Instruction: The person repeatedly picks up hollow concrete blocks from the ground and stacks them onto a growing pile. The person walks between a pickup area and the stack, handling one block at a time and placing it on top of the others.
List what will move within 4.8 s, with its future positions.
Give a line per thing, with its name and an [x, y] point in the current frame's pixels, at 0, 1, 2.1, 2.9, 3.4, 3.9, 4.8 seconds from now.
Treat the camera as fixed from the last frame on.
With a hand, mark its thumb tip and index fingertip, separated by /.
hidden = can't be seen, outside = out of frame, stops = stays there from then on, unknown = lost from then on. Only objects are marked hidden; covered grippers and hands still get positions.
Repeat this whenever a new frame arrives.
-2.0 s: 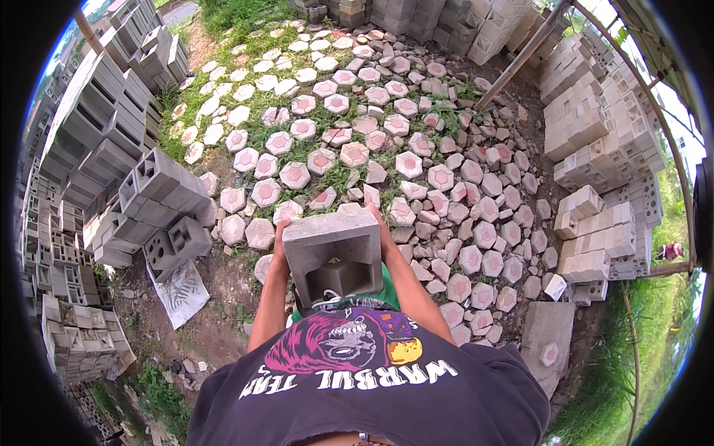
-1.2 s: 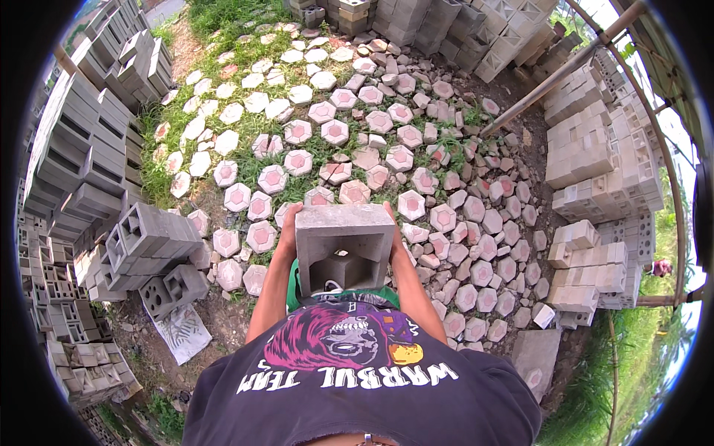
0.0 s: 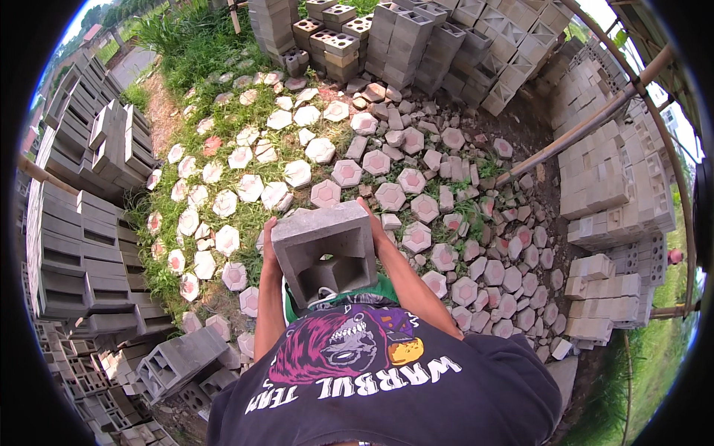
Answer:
square hollow concrete block: [325, 251] [313, 89] [346, 23] [355, 1] outside outside [392, 9]
left hand: [272, 218]/[292, 221] [299, 68]/[312, 82] [333, 14]/[341, 23] outside/[359, 7] outside/[358, 5] [364, 5]/[370, 5] [379, 10]/[384, 11]
right hand: [360, 198]/[342, 208] [361, 99]/[343, 102] [375, 32]/[364, 37] [383, 15]/[376, 17] [373, 2]/[378, 13] [382, 13]/[392, 15] [401, 24]/[407, 26]

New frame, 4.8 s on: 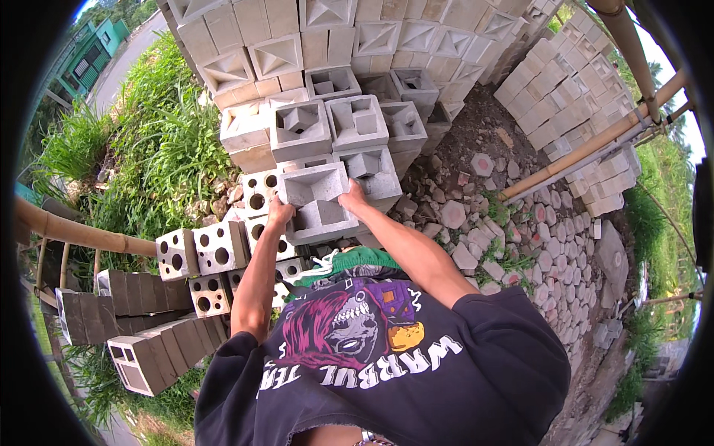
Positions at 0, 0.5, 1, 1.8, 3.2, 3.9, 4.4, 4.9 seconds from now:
square hollow concrete block: [319, 202] [308, 188] [294, 181] [300, 175] stops
left hand: [290, 214]/[287, 198] [280, 201]/[281, 188] [280, 189]/[277, 183] [285, 189]/[287, 192] [354, 293]/[351, 300] [455, 323]/[446, 327] [494, 346]/[492, 340] [542, 295]/[540, 292]
right hand: [339, 196]/[341, 182] [328, 183]/[336, 167] [322, 174]/[331, 157] [331, 184]/[336, 176] [373, 296]/[371, 310] [456, 341]/[450, 344] [496, 355]/[490, 358] [521, 326]/[516, 333]

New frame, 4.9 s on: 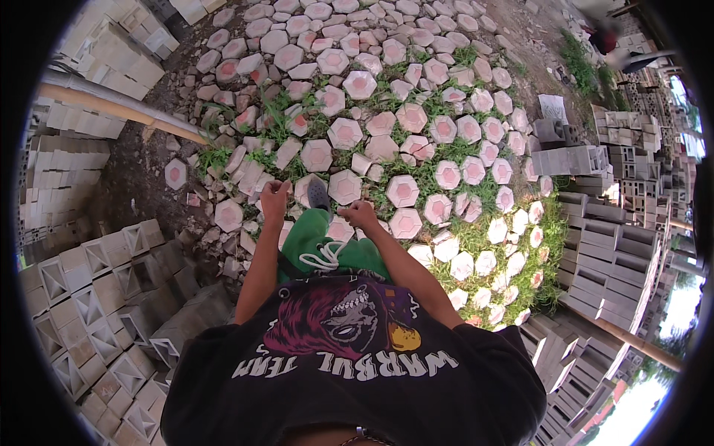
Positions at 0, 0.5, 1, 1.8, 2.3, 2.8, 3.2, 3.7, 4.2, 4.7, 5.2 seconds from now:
left hand: [289, 183]/[284, 187] [315, 137]/[310, 140] [338, 55]/[333, 58] outside outside outside outside outside outside outside outside
right hand: [338, 211]/[349, 215] [334, 155]/[340, 165] [365, 56]/[364, 67] [399, 25]/[399, 28] outside outside outside outside outside outside outside

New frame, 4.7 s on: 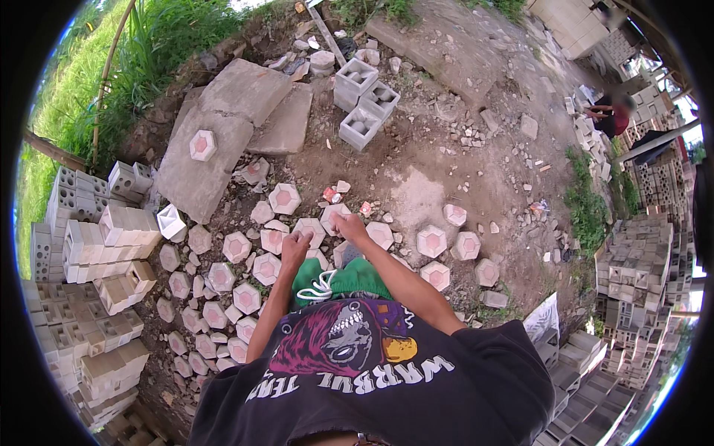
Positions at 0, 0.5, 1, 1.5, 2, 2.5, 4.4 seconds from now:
square hollow concrete block: [359, 127] [359, 127] [359, 127] [359, 127] [362, 130] [360, 131] [355, 142]
left hand: [312, 235]/[301, 248] [321, 165]/[313, 169] [338, 114]/[329, 113] [327, 114]/[323, 122] [347, 130]/[343, 126] [348, 130]/[345, 129] [339, 130]/[340, 143]
right hand: [334, 214]/[336, 230] [360, 149]/[363, 155] [364, 114]/[366, 124] [366, 127]/[363, 135] [368, 140]/[378, 143] [366, 137]/[373, 140] [380, 141]/[374, 145]

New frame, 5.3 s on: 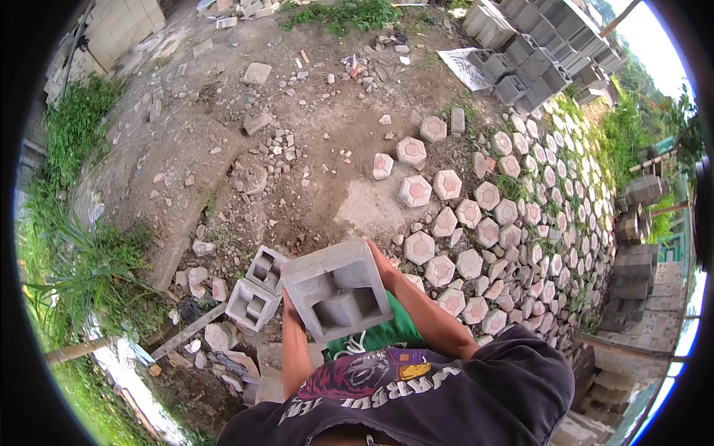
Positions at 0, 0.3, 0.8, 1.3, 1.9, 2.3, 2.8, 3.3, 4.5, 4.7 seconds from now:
square hollow concrete block: [336, 290] [371, 227] [447, 192] [485, 155] [533, 143] [558, 152] [583, 180] [608, 202] [639, 204] [643, 207]
left hand: [284, 267]/[309, 262] [333, 189]/[354, 198] [431, 141]/[440, 162] [478, 118]/[480, 140] [532, 120]/[528, 142] [557, 130]/[553, 150] [581, 157]/[576, 174] [604, 187]/[599, 200] [635, 189]/[632, 201] [640, 192]/[638, 204]
right hand: [367, 238]/[346, 248] [411, 184]/[386, 193] [489, 199]/[464, 188] [514, 178]/[493, 168] [548, 188]/[532, 175] [568, 194]/[553, 180] [585, 215]/[573, 203] [605, 237]/[597, 224] [635, 227]/[628, 220] [638, 230]/[631, 223]

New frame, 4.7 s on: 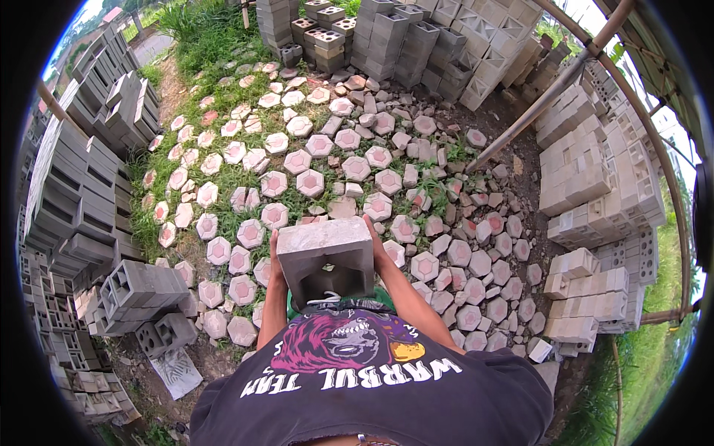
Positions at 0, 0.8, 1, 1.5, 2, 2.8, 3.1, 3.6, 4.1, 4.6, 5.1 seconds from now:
square hollow concrete block: [326, 261] [347, 154] [346, 130] [352, 100] [380, 70] [388, 46] [376, 36] [367, 28] [380, 22] [400, 20] [400, 20]
left hand: [276, 229]/[307, 227] [319, 118]/[333, 129] [320, 95]/[334, 108] [330, 72]/[341, 82] [356, 48]/[365, 57] [370, 28]/[377, 38] [360, 20]/[368, 28] [352, 14]/[360, 20] [366, 15]/[368, 21] [392, 19]/[382, 25] [395, 17]/[382, 23]
right hand: [368, 217]/[347, 226] [389, 138]/[368, 140] [385, 119]/[368, 120] [387, 90]/[370, 94] [406, 60]/[391, 64] [411, 43]/[399, 44] [398, 35]/[388, 37] [389, 24]/[380, 31] [398, 16]/[389, 21] [407, 16]/[408, 21] [410, 19]/[414, 24]

